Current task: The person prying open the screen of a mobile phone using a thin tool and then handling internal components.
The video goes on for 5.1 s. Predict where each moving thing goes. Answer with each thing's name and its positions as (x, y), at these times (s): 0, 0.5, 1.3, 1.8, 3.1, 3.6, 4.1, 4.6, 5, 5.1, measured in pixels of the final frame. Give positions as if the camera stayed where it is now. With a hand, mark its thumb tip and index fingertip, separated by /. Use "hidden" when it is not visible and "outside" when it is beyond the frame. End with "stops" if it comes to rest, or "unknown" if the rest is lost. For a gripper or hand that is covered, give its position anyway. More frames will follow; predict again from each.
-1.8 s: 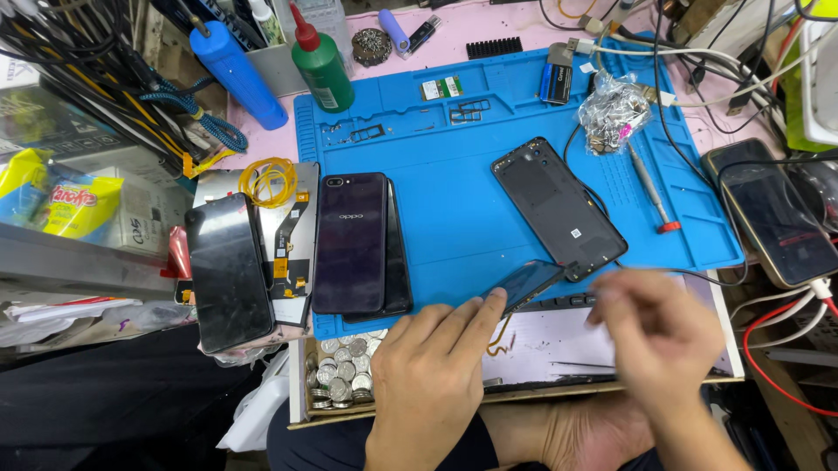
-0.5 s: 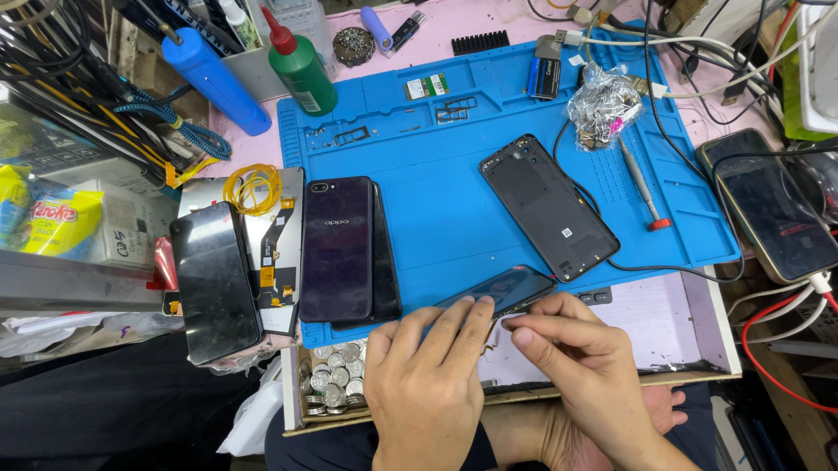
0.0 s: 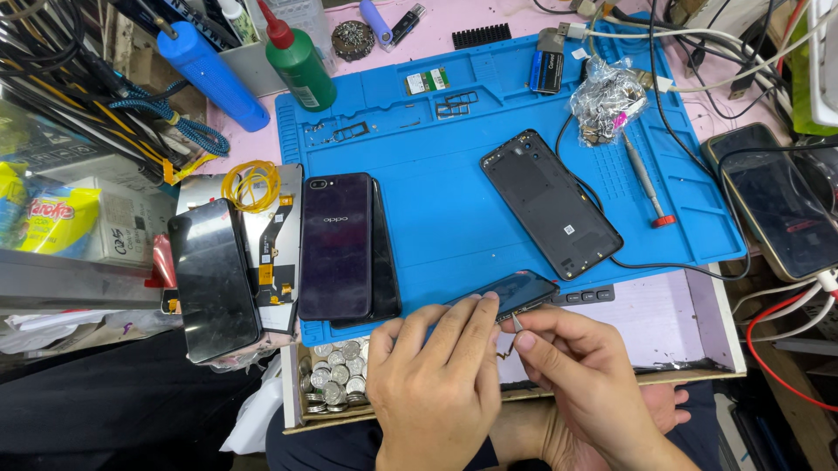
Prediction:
left hand: (486, 330)/(486, 294) (493, 322)/(490, 291) (500, 321)/(490, 293) (495, 322)/(491, 293) (498, 314)/(490, 296) stops

